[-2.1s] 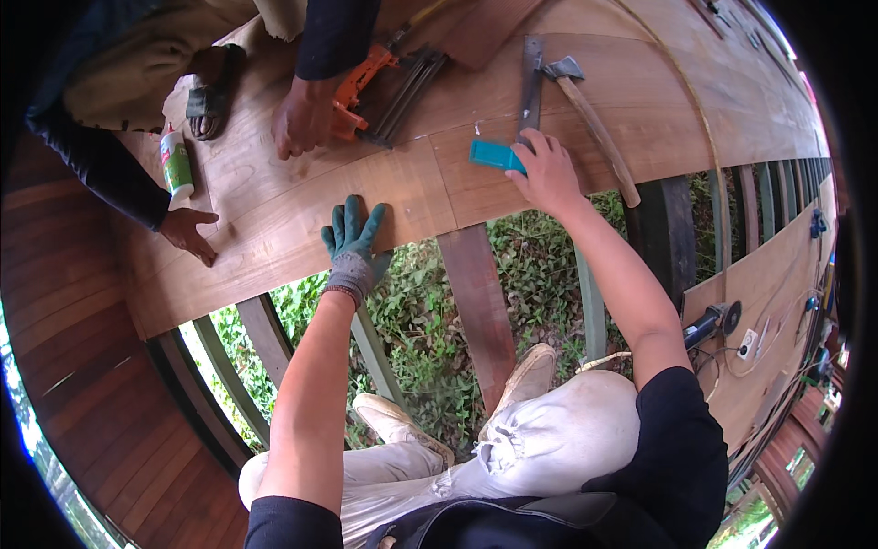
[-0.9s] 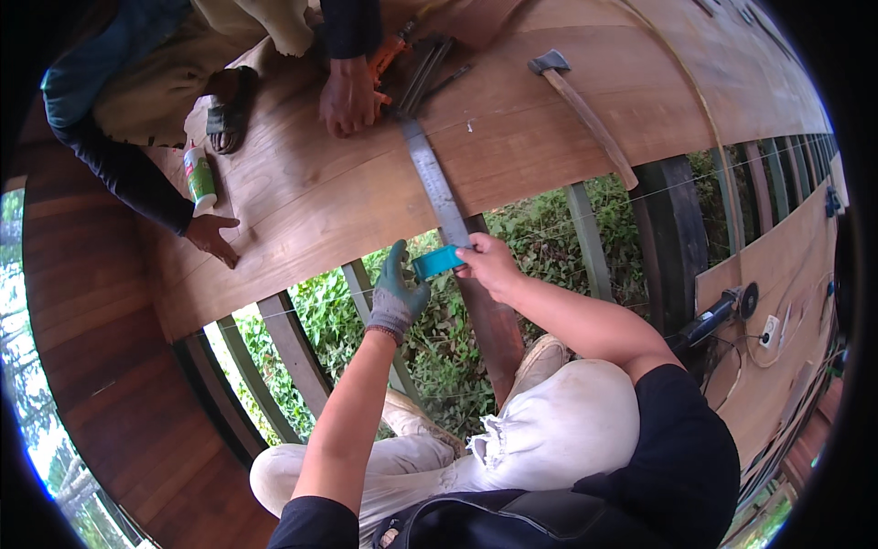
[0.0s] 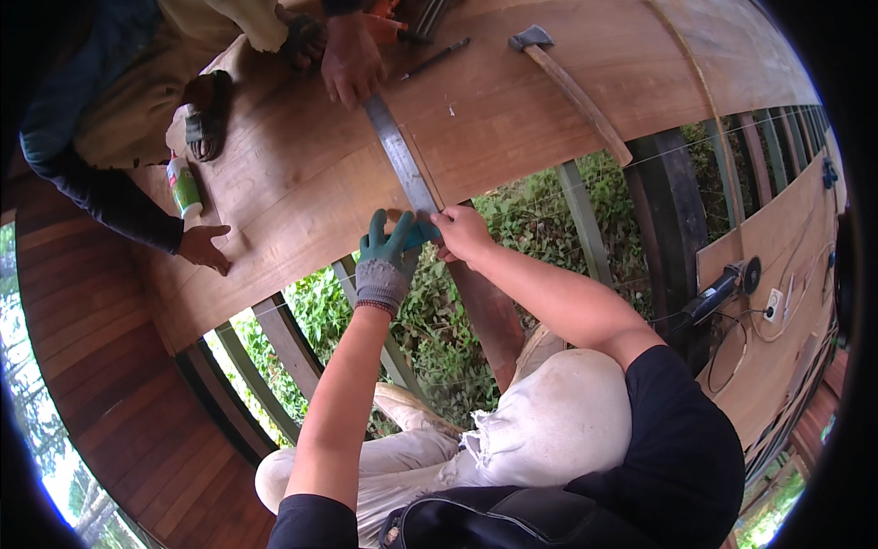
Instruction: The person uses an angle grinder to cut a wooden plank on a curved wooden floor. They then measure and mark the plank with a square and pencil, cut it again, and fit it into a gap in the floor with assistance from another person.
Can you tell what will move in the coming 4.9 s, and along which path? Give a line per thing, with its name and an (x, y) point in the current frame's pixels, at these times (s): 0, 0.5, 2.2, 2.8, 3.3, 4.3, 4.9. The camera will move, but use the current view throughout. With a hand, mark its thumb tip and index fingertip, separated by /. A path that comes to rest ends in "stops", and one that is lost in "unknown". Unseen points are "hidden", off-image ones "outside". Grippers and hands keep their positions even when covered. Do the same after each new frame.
left hand: (415, 252)/(410, 217) (417, 249)/(417, 194) (415, 254)/(424, 203) (416, 251)/(425, 199) (418, 252)/(425, 197) (419, 250)/(427, 196) (416, 233)/(419, 187)
right hand: (433, 217)/(434, 226) (444, 222)/(443, 231) (448, 230)/(446, 238) (450, 226)/(447, 234) (451, 227)/(448, 236) (452, 225)/(449, 235) (452, 225)/(455, 229)

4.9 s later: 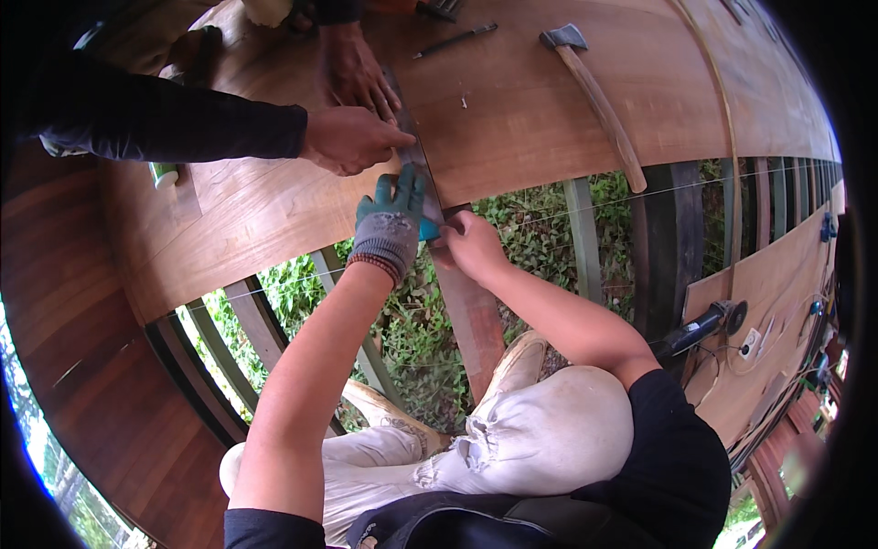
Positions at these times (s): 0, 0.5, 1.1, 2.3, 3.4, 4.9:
steel try square with teal handle: (421, 167) (416, 160) (418, 160) (418, 157) (417, 154) (411, 148)
dark marking pen: (456, 40) (435, 48) (444, 109) (446, 152) (450, 129) (433, 45)
right hand: (444, 223)/(447, 226) (453, 53)/(441, 36) (449, 121)/(439, 110) (424, 145)/(427, 135) (428, 125)/(431, 119) (486, 116)/(494, 75)

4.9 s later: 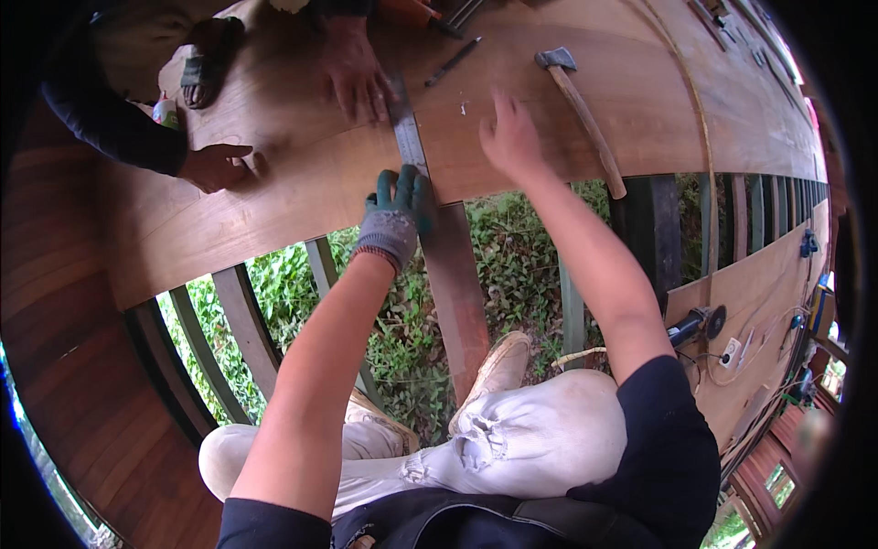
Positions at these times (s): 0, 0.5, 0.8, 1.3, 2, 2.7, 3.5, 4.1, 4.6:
steel try square with teal handle: (412, 151) (353, 151) (264, 122) stops
long wooden plank: (281, 196) (281, 196) (281, 196) (279, 209) (280, 242) (315, 234) (308, 225) stops
angle grinder: (691, 327) (691, 327) (691, 327) (691, 327) (691, 327) (691, 327) (688, 321) (589, 268) (574, 286)
left hand: (409, 222)/(418, 176) (340, 207)/(355, 182) (326, 215)/(324, 212) (352, 216)/(357, 219) (360, 248)/(365, 246) (391, 250)/(396, 247) (507, 301)/(492, 287) (565, 336)/(550, 324) (561, 351)/(541, 323)
right hand: (484, 126)/(494, 89) (490, 217)/(489, 199) (484, 223)/(486, 220) (479, 243)/(481, 240) (477, 221)/(477, 211) (597, 283)/(610, 269) (672, 315)/(667, 316) (620, 250)/(561, 232) (605, 272)/(562, 266)

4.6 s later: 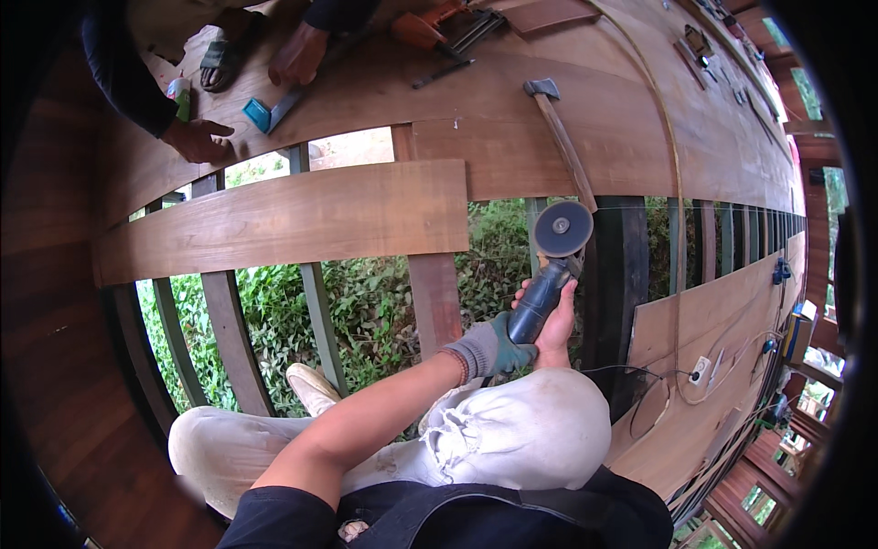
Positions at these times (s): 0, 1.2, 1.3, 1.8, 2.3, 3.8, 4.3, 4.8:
long wooden plank: (288, 215) (329, 282) (330, 283) (322, 282) stops
angle grinder: (547, 281) (551, 324) (548, 325) (532, 324) (533, 319) stops
left hand: (533, 353)/(514, 329) (450, 257)/(421, 246) (452, 261)/(421, 246) (453, 273)/(426, 242) stops
right hand: (576, 280)/(536, 274) (543, 334)/(554, 327) (540, 336)/(550, 328) (530, 334)/(538, 328) (531, 331)/(540, 327) (528, 332)/(539, 325) stops

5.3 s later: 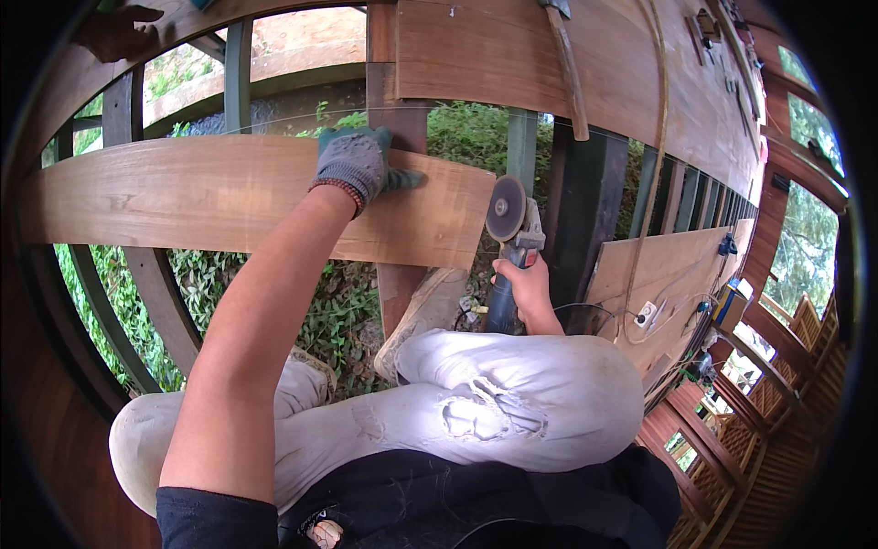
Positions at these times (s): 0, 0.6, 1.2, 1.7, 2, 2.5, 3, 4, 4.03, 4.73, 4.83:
long wooden plank: (257, 192) (257, 193) (257, 193) (257, 193) (256, 193) (255, 193) (255, 192) (297, 171) (298, 178) (275, 186) (275, 187)
angle grinder: (512, 253) (510, 260) (511, 246) (511, 244) (509, 256) (510, 240) (512, 242) (527, 226) (527, 226) (523, 256) (522, 256)
left hand: (420, 178)/(381, 144) (419, 180)/(378, 145) (420, 181)/(386, 142) (420, 179)/(381, 143) (420, 179)/(378, 146) (420, 182)/(381, 139) (420, 181)/(382, 143) (371, 126)/(319, 109) (374, 128)/(322, 112) (431, 166)/(396, 144) (430, 166)/(394, 142)
right hand: (495, 261)/(505, 252) (494, 267)/(504, 259) (494, 253)/(503, 247) (497, 251)/(505, 246) (492, 265)/(503, 257) (495, 249)/(503, 243) (498, 247)/(505, 241) (523, 220)/(521, 215) (519, 223)/(519, 217) (511, 261)/(519, 256) (510, 260)/(518, 256)

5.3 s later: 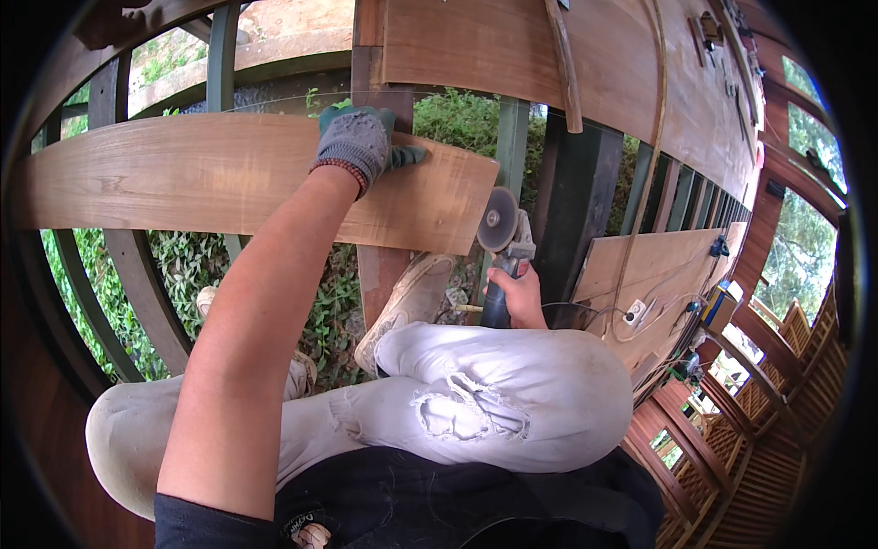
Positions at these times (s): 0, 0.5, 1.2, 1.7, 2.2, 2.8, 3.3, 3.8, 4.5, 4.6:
long wooden plank: (255, 172) (251, 172) (317, 191) (297, 177) (292, 177) (289, 175) (248, 166) (184, 170) (139, 190) (140, 196)
angle grinder: (505, 262) (512, 239) (596, 253) (624, 282) (615, 286) (603, 285) (618, 284) (623, 304) stops
left hand: (421, 154)/(380, 127) (420, 155)/(385, 125) (405, 151)/(379, 125) (357, 141)/(336, 115) (349, 141)/(322, 120) (341, 141)/(320, 114) (248, 177)/(256, 142) (148, 203)/(169, 220) (163, 220)/(173, 210) (160, 223)/(170, 213)
right hand: (489, 270)/(497, 261) (497, 243)/(505, 238) (577, 239)/(545, 221) (606, 272)/(590, 255) (600, 278)/(583, 268) (584, 273)/(570, 282) (588, 273)/(601, 286) (451, 191)/(448, 191) (490, 148)/(481, 154) (477, 142)/(471, 150)

